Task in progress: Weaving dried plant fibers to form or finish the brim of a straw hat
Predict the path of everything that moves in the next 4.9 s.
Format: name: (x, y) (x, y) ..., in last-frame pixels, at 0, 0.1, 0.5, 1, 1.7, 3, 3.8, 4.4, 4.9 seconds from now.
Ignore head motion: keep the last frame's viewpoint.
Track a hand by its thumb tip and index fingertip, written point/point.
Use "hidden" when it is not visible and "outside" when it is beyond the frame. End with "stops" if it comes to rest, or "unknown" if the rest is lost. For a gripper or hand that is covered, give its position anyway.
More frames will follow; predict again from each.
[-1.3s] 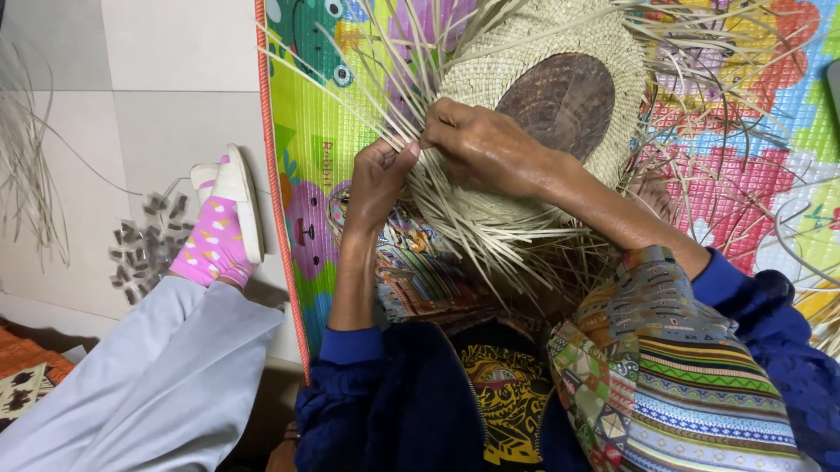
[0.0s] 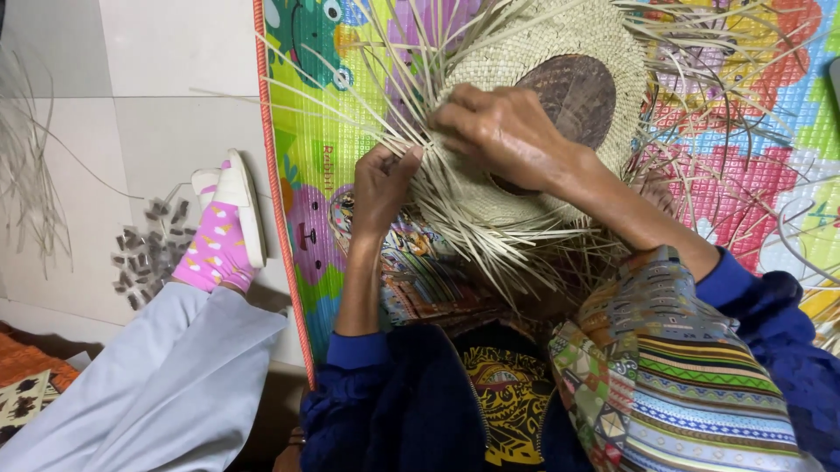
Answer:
left hand: (416, 149)/(415, 168) (415, 149)/(412, 165) (413, 151)/(414, 149) (418, 150)/(412, 176) (419, 152)/(402, 180) (425, 150)/(421, 153) (409, 141)/(406, 162) (413, 151)/(431, 151) (430, 145)/(422, 169)
right hand: (441, 133)/(444, 127) (455, 140)/(447, 137) (432, 146)/(426, 143) (436, 136)/(421, 144) (432, 148)/(430, 145) (434, 151)/(435, 148) (467, 239)/(449, 242) (480, 152)/(473, 152) (453, 152)/(435, 136)

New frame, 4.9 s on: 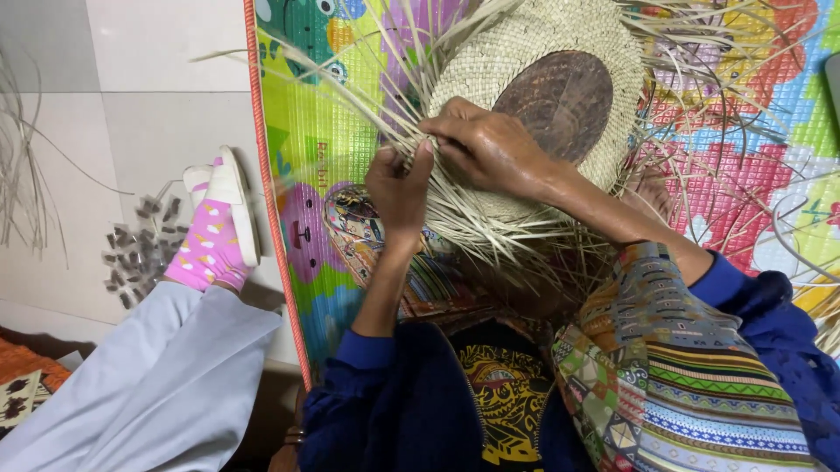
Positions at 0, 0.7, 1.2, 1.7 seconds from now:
left hand: (424, 141)/(416, 165) (400, 155)/(398, 158) (410, 156)/(399, 155) (391, 165)/(392, 165)
right hand: (448, 147)/(429, 131) (386, 209)/(377, 211) (365, 241)/(342, 242) (399, 147)/(412, 148)

